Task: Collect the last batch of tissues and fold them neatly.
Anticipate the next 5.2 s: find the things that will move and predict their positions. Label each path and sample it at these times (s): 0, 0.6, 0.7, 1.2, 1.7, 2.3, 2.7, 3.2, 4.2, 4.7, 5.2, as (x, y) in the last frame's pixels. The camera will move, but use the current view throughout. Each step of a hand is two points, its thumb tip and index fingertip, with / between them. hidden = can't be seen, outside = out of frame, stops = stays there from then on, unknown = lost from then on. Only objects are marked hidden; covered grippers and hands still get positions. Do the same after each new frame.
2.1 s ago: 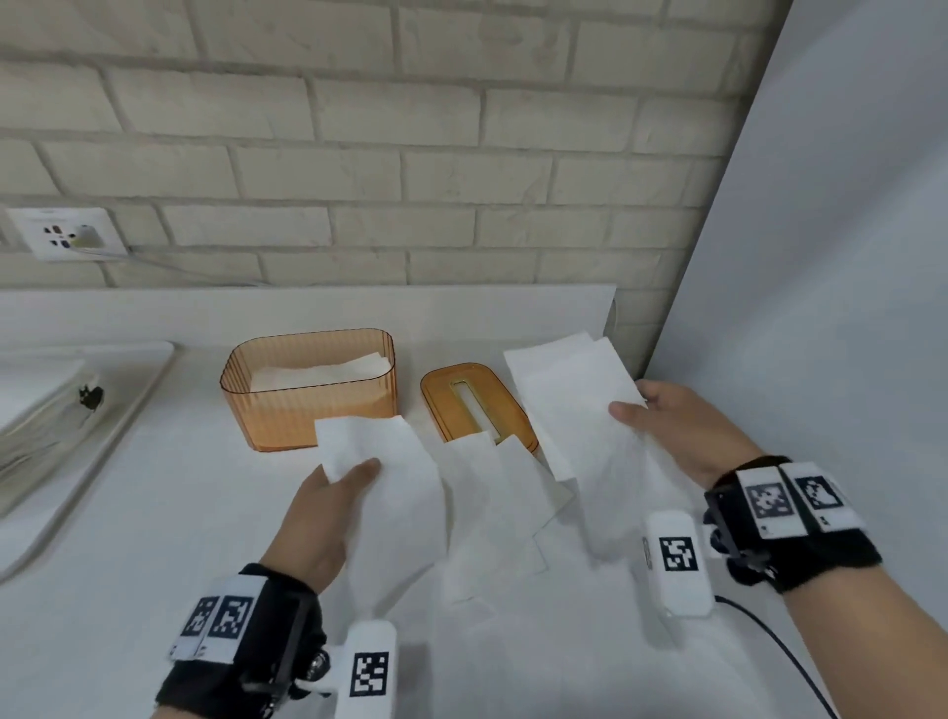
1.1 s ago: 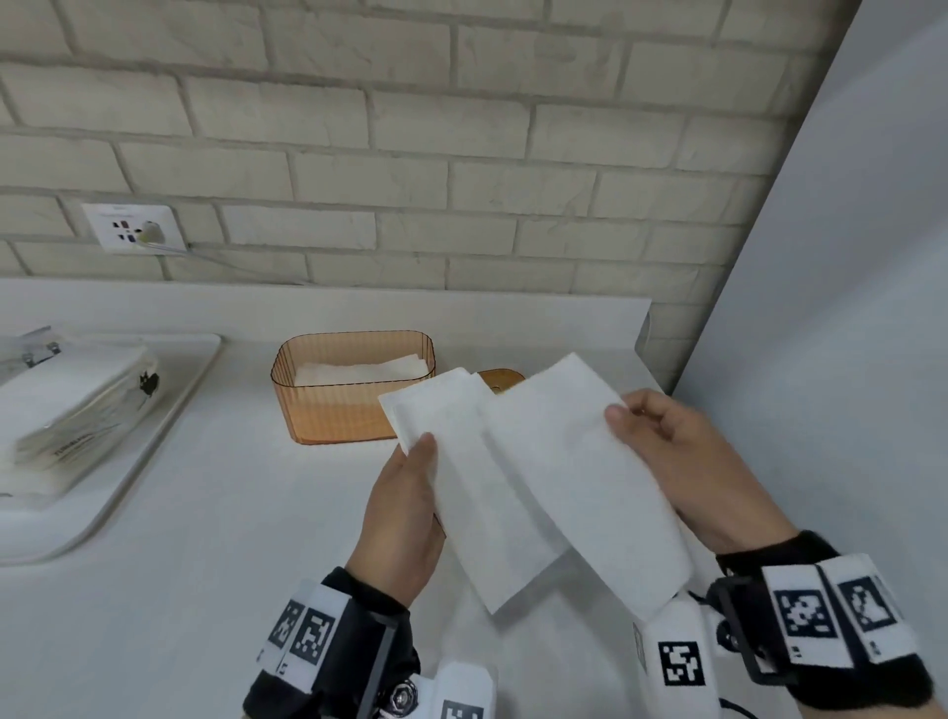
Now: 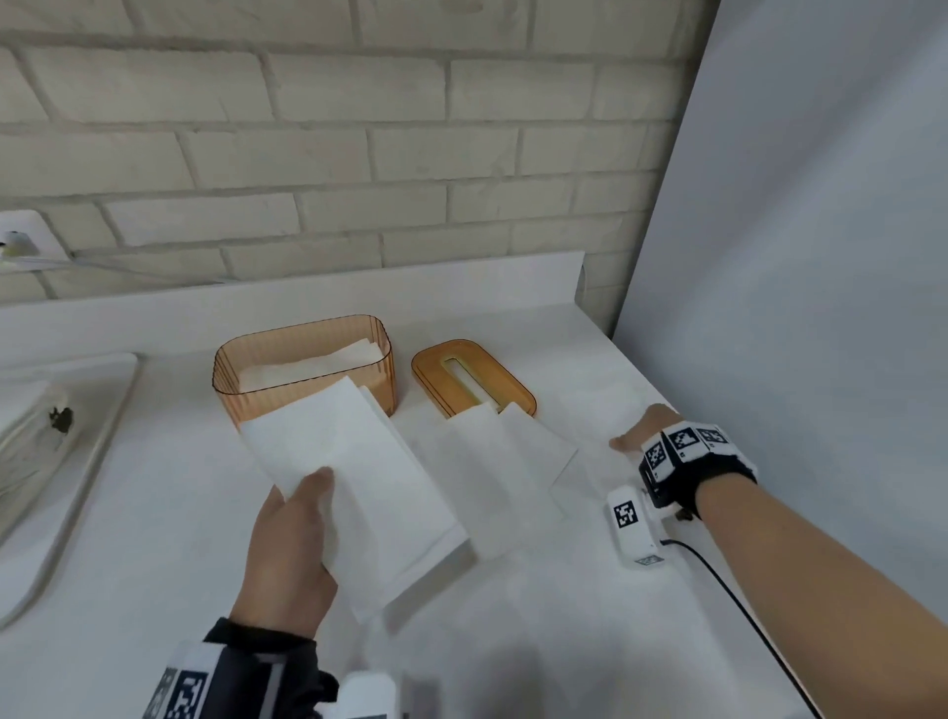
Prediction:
gathered stack of white tissues: (358, 489) (307, 521) (302, 522) (292, 535) (334, 510) (352, 504) (381, 484) (399, 498) (400, 509) (406, 512) (411, 512)
white tissue sheet: (489, 474) (511, 472) (506, 468) (511, 472) (497, 485) (469, 430) (463, 437) (433, 470) (435, 503) (439, 505) (442, 509)
left hand: (332, 466)/(342, 442) (273, 491)/(289, 477) (268, 497)/(285, 483) (259, 511)/(271, 498) (304, 483)/(313, 473) (315, 477)/(330, 466) (368, 462)/(387, 437) (377, 457)/(407, 439) (320, 461)/(368, 444) (332, 466)/(380, 446) (339, 470)/(393, 451)
right hand: (606, 446)/(639, 443) (520, 470)/(508, 467) (521, 463)/(513, 461) (511, 451)/(506, 454) (505, 460)/(471, 431) (465, 387)/(469, 394) (453, 379)/(428, 351) (426, 431)/(421, 395) (431, 457)/(436, 465) (430, 419)/(434, 415) (434, 411)/(436, 417)

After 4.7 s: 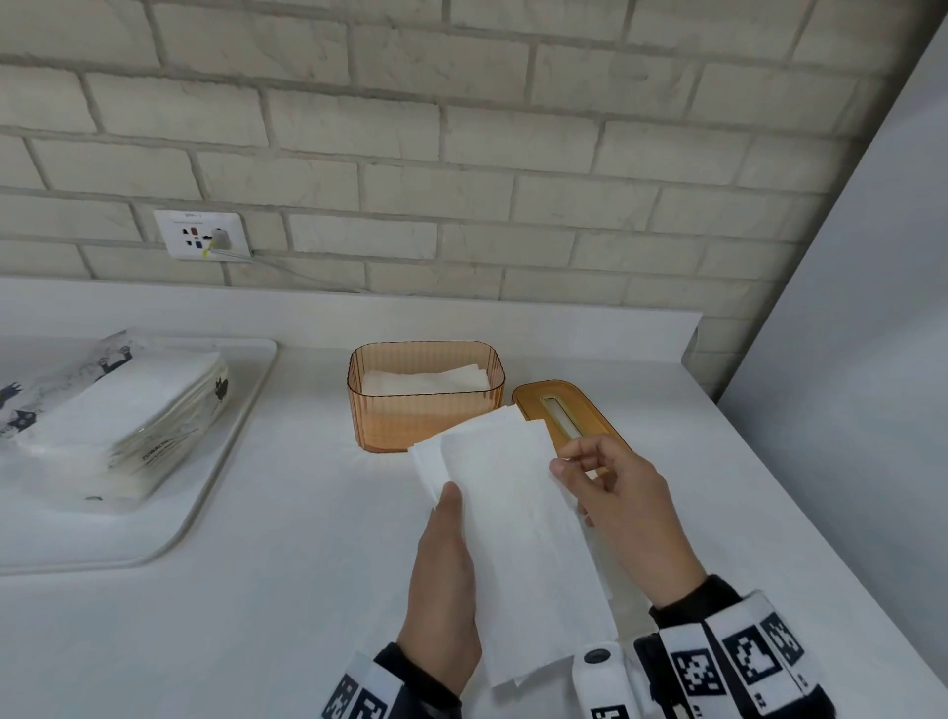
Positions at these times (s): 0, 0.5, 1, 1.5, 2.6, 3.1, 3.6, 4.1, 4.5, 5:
gathered stack of white tissues: (515, 543) (522, 544) (529, 539) (472, 540) (458, 550) (474, 560) (508, 595) (502, 590) (535, 571) (450, 498)
white tissue sheet: hidden hidden hidden (585, 529) outside outside (661, 608) (638, 531) (558, 570) hidden
left hand: (454, 481)/(495, 472) (461, 487)/(511, 480) (459, 490)/(502, 478) (443, 510)/(451, 489) (437, 522)/(447, 496) (456, 530)/(460, 500) (487, 559)/(496, 543) (483, 542)/(492, 530) (504, 498)/(546, 500) (429, 467)/(437, 451)
right hand: (552, 456)/(556, 454) (556, 449)/(559, 456) (559, 429)/(565, 435) (569, 447)/(570, 417) (685, 682)/(685, 678) (676, 678)/(666, 648) (647, 590)/(649, 528) (625, 487)/(603, 457) (537, 488)/(544, 458) (520, 526)/(504, 524)

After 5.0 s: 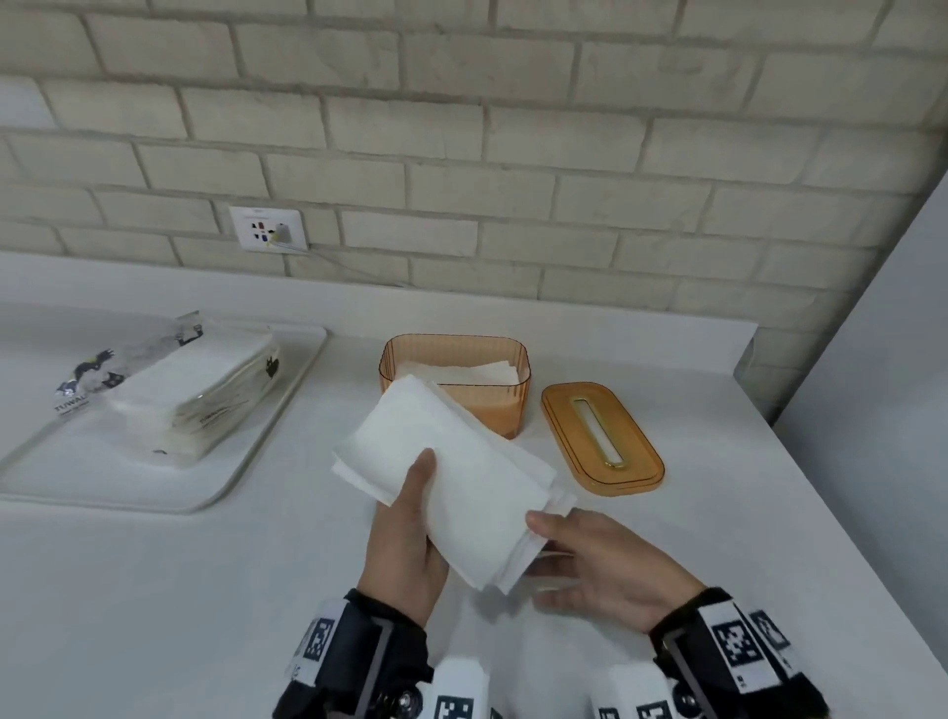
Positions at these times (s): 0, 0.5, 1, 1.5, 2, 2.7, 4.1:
gathered stack of white tissues: (456, 482) (468, 479) (475, 461) (493, 441) (487, 476) (457, 442) (487, 481)
left hand: (437, 449)/(451, 437) (416, 442)/(432, 438) (436, 468)/(444, 445) (426, 447)/(450, 435) (494, 501)/(504, 462) (462, 448)/(468, 425) (446, 499)/(440, 492)
right hand: (519, 515)/(510, 515) (487, 492)/(482, 472) (516, 469)/(523, 442) (511, 431)/(511, 406) (477, 494)/(480, 456) (491, 502)/(491, 471) (535, 490)/(539, 479)

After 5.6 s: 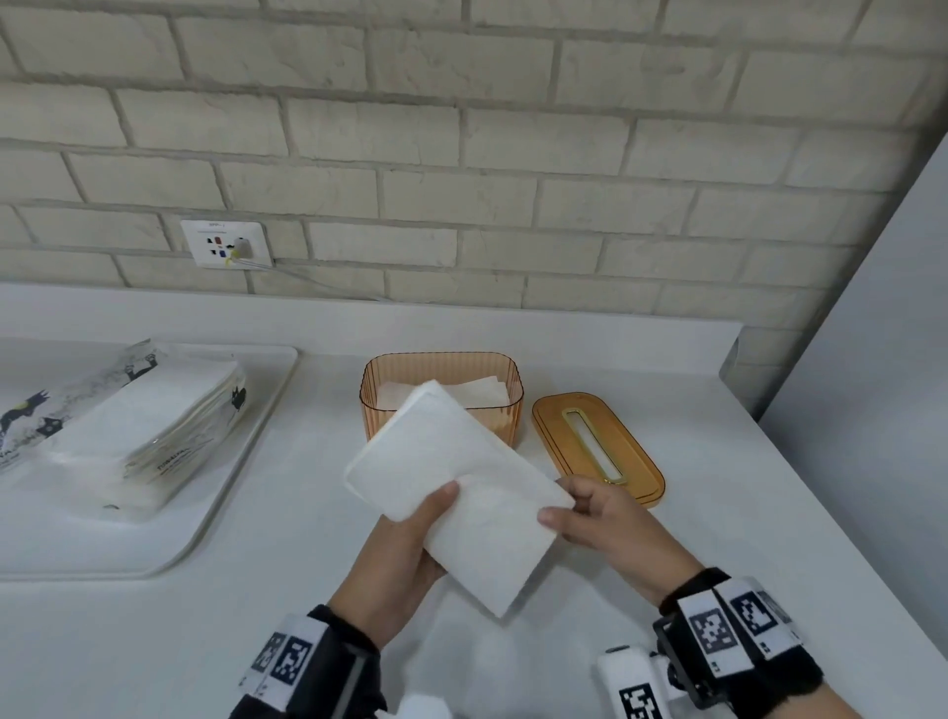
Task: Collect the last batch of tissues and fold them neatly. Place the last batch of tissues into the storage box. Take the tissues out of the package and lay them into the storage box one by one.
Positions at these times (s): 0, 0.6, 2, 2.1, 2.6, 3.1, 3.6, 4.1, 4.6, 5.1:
orange ribbed storage box: (452, 393) (452, 393) (452, 393) (452, 393) (452, 393) (452, 393) (430, 447) (404, 512) (364, 559) (344, 560)
gathered stack of white tissues: (459, 492) (493, 492) hidden hidden hidden hidden (397, 527) stops
left hand: (460, 485)/(462, 468) (455, 512)/(456, 487) unknown
right hand: (538, 513)/(531, 500) (563, 456)/(560, 449) unknown

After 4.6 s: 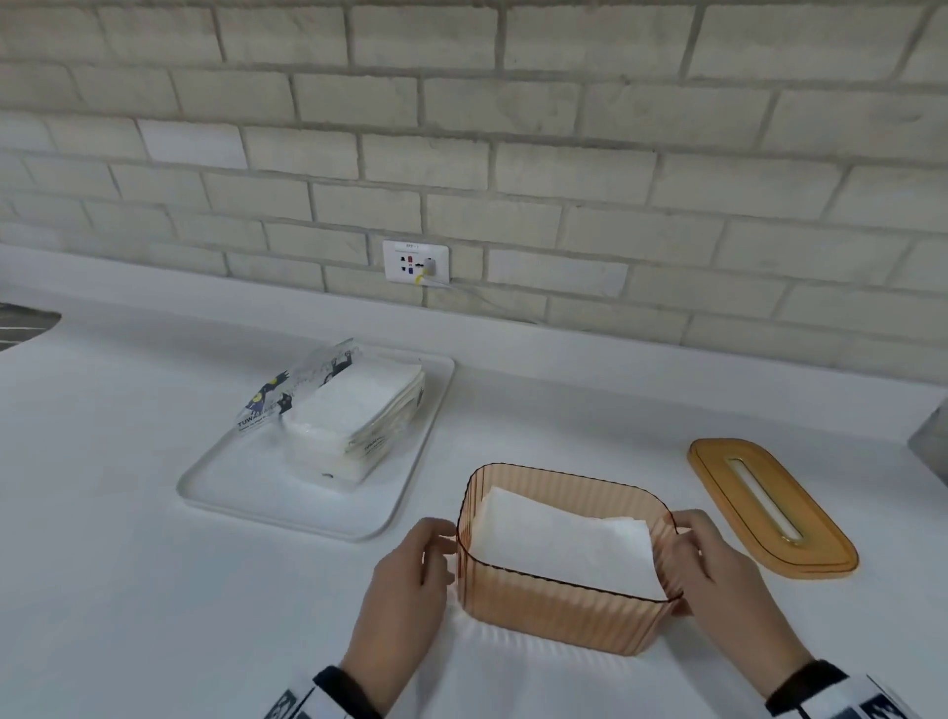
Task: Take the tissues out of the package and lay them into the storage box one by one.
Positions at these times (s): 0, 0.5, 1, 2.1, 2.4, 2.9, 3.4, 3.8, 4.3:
orange ribbed storage box: (567, 565) (547, 560) stops
batch of white tissues: hidden (376, 378) (376, 378) (376, 378) (370, 379) (502, 337) (578, 419) (566, 458) (551, 533)
left hand: (428, 549)/(462, 539) (376, 405)/(354, 407) (373, 411)/(359, 414) (368, 406)/(371, 410) (351, 392)/(358, 385) (455, 333)/(463, 329) (466, 349)/(479, 361) (491, 421)/(478, 378) (476, 499)/(512, 445)
right hand: (676, 536)/(658, 536) (660, 537)/(644, 544) (658, 537)/(643, 542) (657, 539)/(642, 541) (654, 537)/(640, 535) (655, 354)/(626, 375) (622, 396)/(617, 367) (618, 453)/(629, 406) (607, 521)/(604, 437)

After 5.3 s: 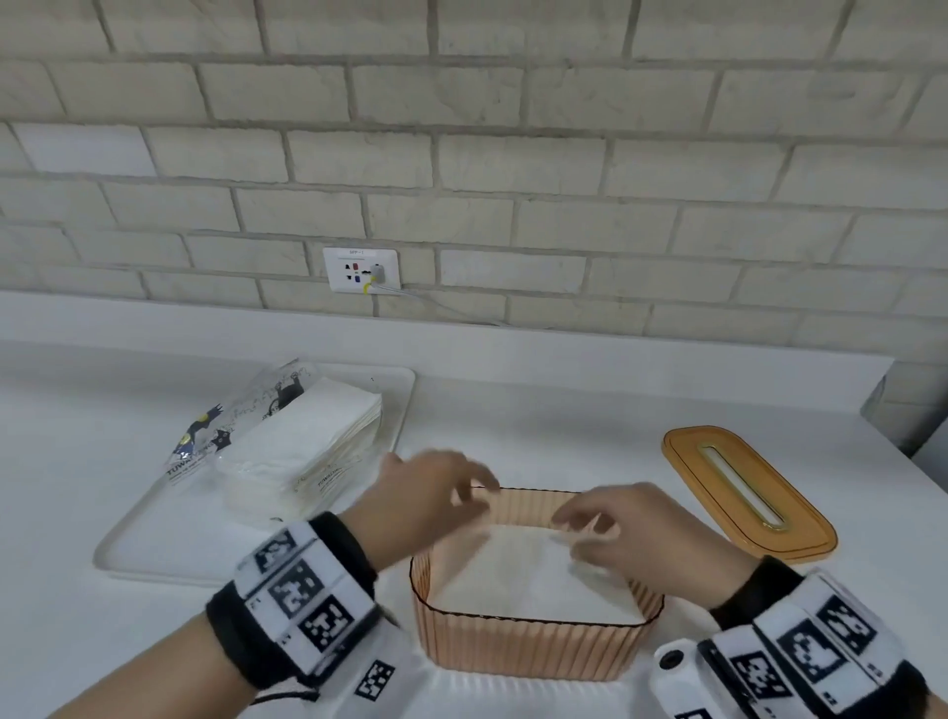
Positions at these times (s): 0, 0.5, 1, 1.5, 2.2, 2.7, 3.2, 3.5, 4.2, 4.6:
batch of white tissues: (301, 430) (301, 430) (320, 420) (326, 390) (539, 455) (536, 551) (523, 569) (528, 563) stops
left hand: (490, 498)/(501, 482) (292, 435)/(258, 432) (291, 437)/(272, 408) (325, 373)/(328, 368) (487, 448)/(499, 432) (456, 551)/(477, 434) (480, 594)/(475, 556) (455, 450)/(461, 453) (294, 438)/(270, 415) (290, 435)/(280, 421)
right hand: (566, 545)/(539, 518) (601, 481)/(578, 494) (602, 482)/(585, 500) (594, 447)/(579, 439) (590, 439)/(572, 433) (597, 541)/(583, 453) (576, 591)/(540, 540) (571, 505)/(560, 499) (601, 471)/(593, 493) (599, 473)/(593, 494)

